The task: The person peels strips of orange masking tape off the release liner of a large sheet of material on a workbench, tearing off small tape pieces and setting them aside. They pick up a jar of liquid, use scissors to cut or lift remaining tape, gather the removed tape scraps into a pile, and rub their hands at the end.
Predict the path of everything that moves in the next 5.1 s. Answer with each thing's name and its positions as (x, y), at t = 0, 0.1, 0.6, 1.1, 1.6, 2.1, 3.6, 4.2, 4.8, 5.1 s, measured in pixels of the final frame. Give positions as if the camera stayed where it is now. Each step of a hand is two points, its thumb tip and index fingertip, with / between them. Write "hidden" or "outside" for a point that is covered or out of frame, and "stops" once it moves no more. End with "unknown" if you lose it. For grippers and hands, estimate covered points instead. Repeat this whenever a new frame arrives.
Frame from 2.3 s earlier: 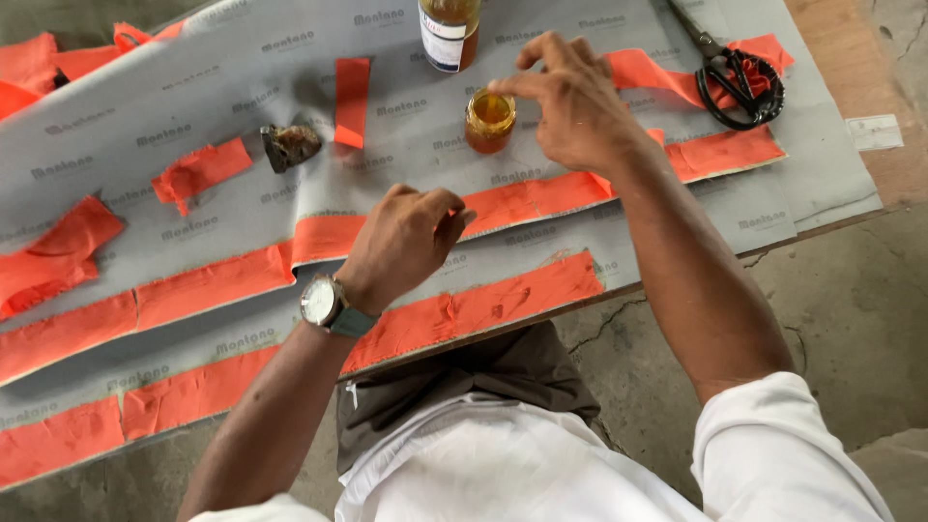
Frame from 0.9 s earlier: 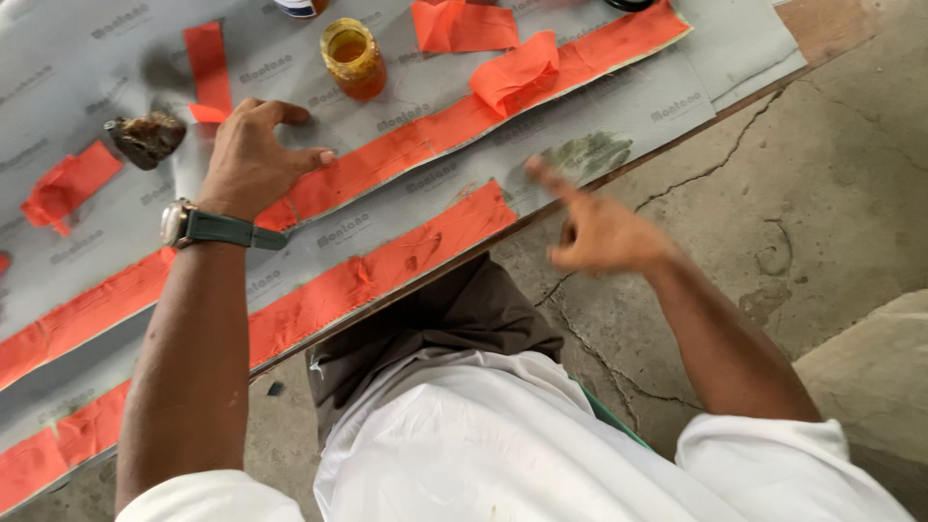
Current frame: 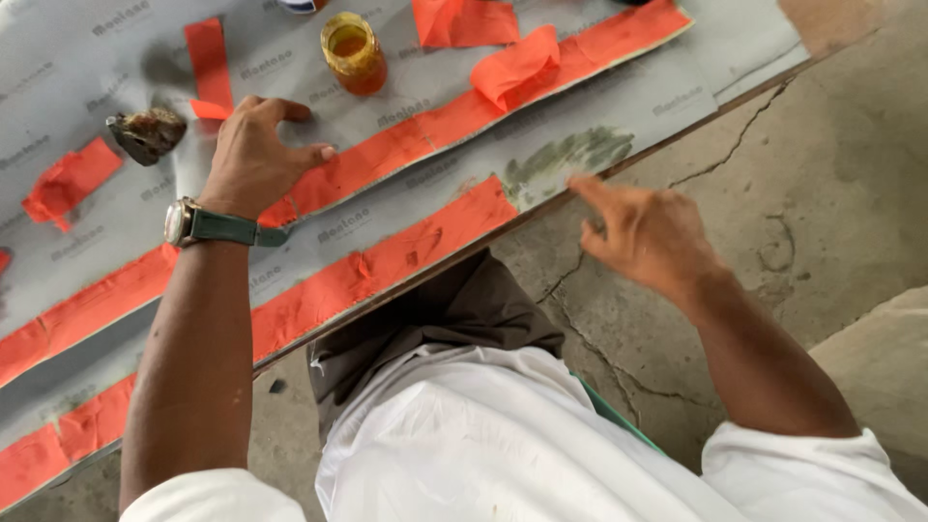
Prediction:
left hand: (327, 153)/(298, 113) (329, 159)/(303, 119) (335, 158)/(306, 116) (342, 160)/(313, 119) (355, 152)/(329, 106) (338, 94)/(310, 65) (259, 98)/(232, 82) (374, 98)/(325, 34) (209, 39)/(192, 29) (166, 93)/(152, 63)
right hand: (583, 229)/(568, 173) (601, 244)/(568, 178) (592, 252)/(542, 195) (556, 213)/(539, 193) (417, 65)/(404, 52) (596, 168)/(564, 78) (674, 182)/(646, 129) (442, 24)/(394, 28) (467, 27)/(415, 36) (672, 151)/(666, 32)

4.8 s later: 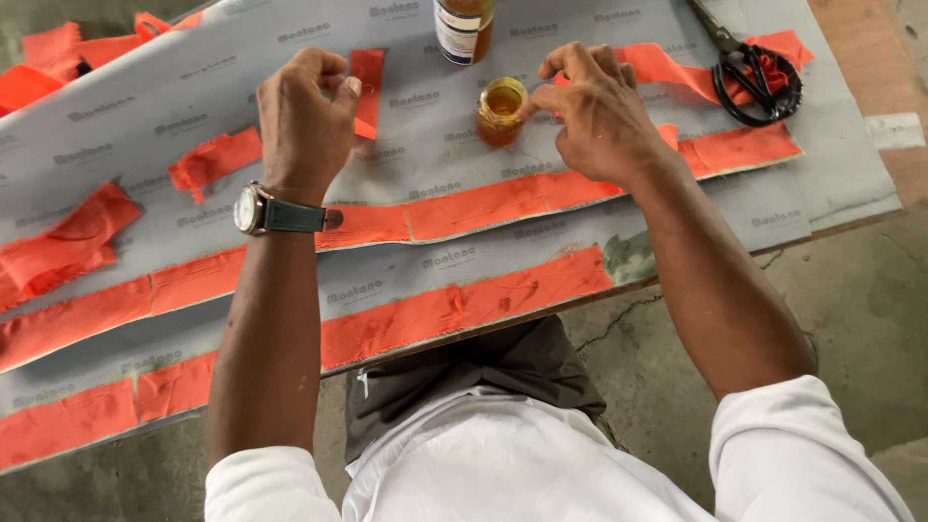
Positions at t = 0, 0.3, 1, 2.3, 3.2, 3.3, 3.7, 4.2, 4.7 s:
short orange fabric strip: (666, 139) (666, 139) (666, 139) (666, 139) (666, 139) (666, 139) (666, 139) (666, 139) (644, 159)
left hand: (352, 79)/(341, 69) (306, 116)/(305, 90) (345, 166)/(333, 144) (438, 181)/(428, 158) (429, 178)/(415, 154) (442, 177)/(430, 152) (592, 166)/(588, 132) (576, 81)/(572, 70) (601, 107)/(579, 104)
right hand: (572, 119)/(525, 115) (746, 271)/(760, 168) (731, 306)/(715, 254) (700, 303)/(716, 223) (630, 334)/(600, 270) (635, 332)/(609, 252) (690, 299)/(673, 244) (745, 249)/(786, 188) (686, 179)/(741, 117)

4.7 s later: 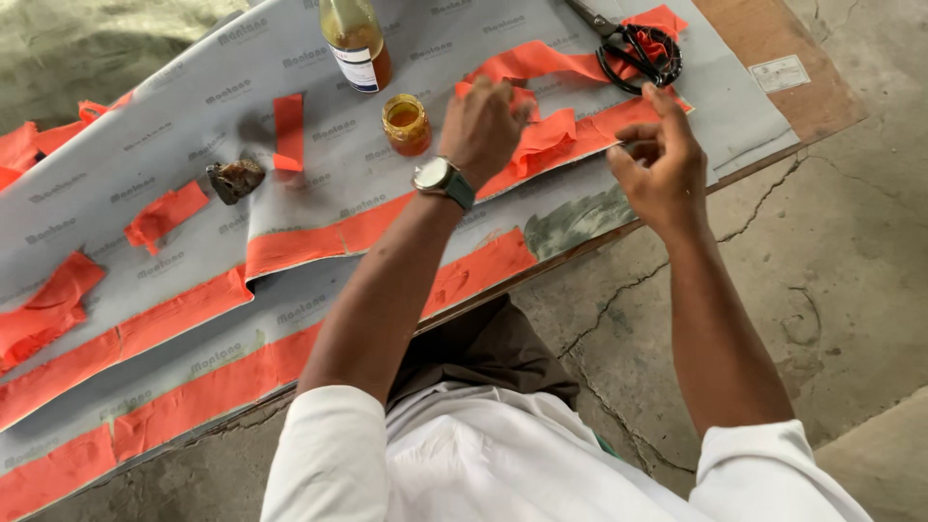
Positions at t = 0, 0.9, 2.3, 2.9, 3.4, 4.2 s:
short orange fabric strip: (541, 141) (611, 174) (589, 222) (593, 223) stops
left hand: (525, 107)/(506, 109) (559, 199)/(552, 159) (538, 250)/(519, 210) (534, 244)/(552, 217) (526, 264)/(548, 253) (522, 261)/(548, 250)
right hand: (614, 156)/(647, 90) (663, 160)/(691, 94) (636, 202)/(666, 150) (635, 206)/(666, 152) (632, 209)/(664, 154) (625, 197)/(639, 133)

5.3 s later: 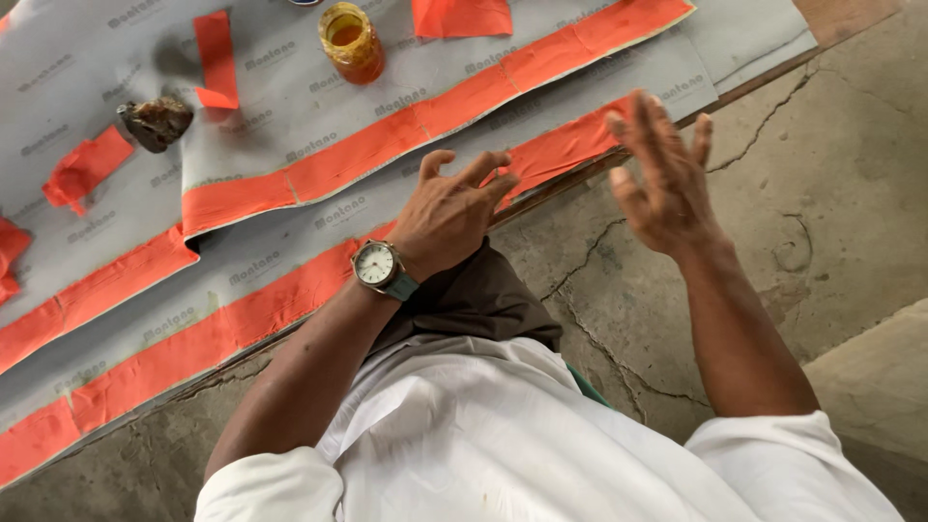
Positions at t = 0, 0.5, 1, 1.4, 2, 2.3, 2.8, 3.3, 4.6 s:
short orange fabric strip: (563, 148) (565, 143) (565, 143) (565, 143) (565, 143) (565, 143) (565, 143) (565, 143) (602, 149)
left hand: (483, 204)/(508, 183) (497, 215)/(509, 190) (479, 209)/(488, 180) (505, 236)/(516, 205) (516, 237)/(523, 195) (489, 260)/(485, 220) (466, 266)/(455, 232) (556, 173)/(563, 161) (588, 159)/(590, 156)
right hand: (624, 160)/(648, 83) (658, 157)/(684, 80) (692, 149)/(736, 68) (643, 156)/(673, 73) (577, 43)/outside (416, 28)/(373, 34) (433, 23)/(379, 26) (849, 7)/outside (679, 156)/(624, 129)

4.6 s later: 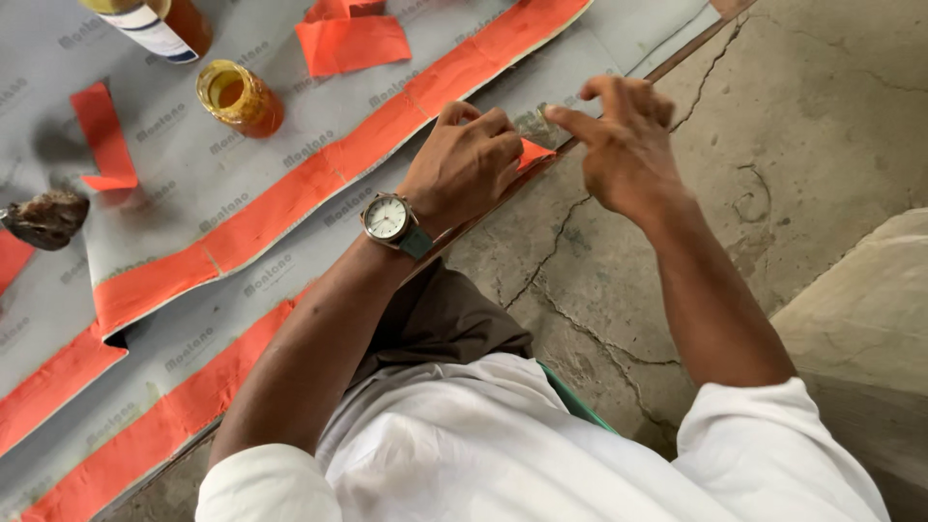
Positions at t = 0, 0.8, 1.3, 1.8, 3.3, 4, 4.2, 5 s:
small glass jar of amber glue: (241, 100) (241, 100) (241, 100) (241, 100) (241, 100) (241, 100) (241, 100) (374, 50)
short orange fabric strip: (519, 157) (520, 157) (519, 160) (523, 158) (471, 167) stops
left hand: (512, 164)/(514, 160) (512, 149)/(511, 148) (512, 155)/(508, 147) (512, 162)/(507, 157) (422, 230)/(437, 223) (440, 228)/(442, 218) (421, 250)/(419, 235) (431, 248)/(429, 242)
right hand: (605, 143)/(547, 124) (620, 175)/(564, 148) (609, 165)/(565, 134) (598, 142)/(565, 127) (508, 198)/(502, 133) (550, 173)/(543, 104) (608, 105)/(662, 16) (392, 96)/outside

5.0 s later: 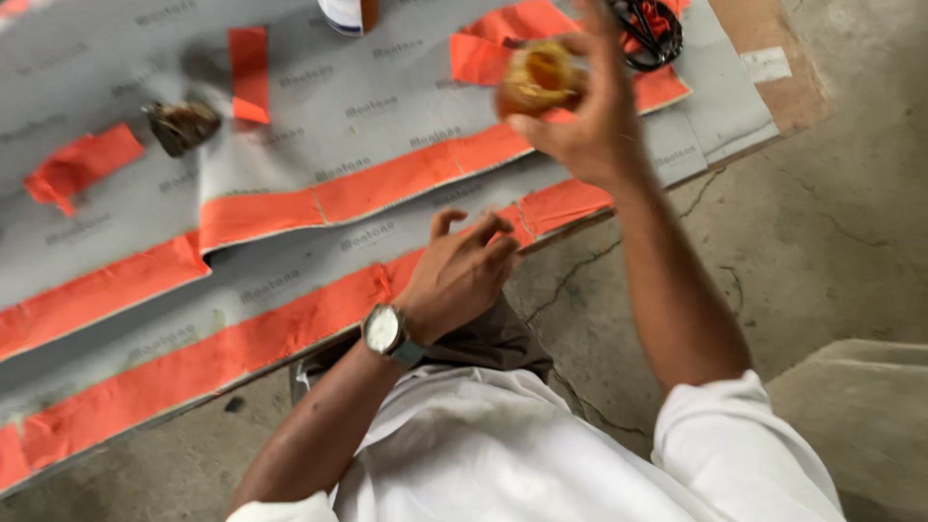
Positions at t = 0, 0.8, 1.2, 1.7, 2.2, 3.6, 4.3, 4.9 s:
small glass jar of amber glue: (539, 81) (674, 135) (678, 172) (680, 161) (631, 145) (601, 198) (551, 198) (551, 187)
left hand: (511, 261)/(510, 255) (520, 269)/(526, 235) (509, 271)/(520, 240) (507, 267)/(520, 238) (510, 266)/(520, 235) (508, 263)/(519, 237) (482, 243)/(483, 231) (480, 245)/(485, 237)
right hand: (519, 123)/(579, 4) (638, 146)/(727, 83) (629, 182)/(724, 121) (634, 166)/(728, 105) (591, 164)/(669, 95) (567, 213)/(631, 148) (536, 216)/(596, 131) (525, 213)/(575, 124)

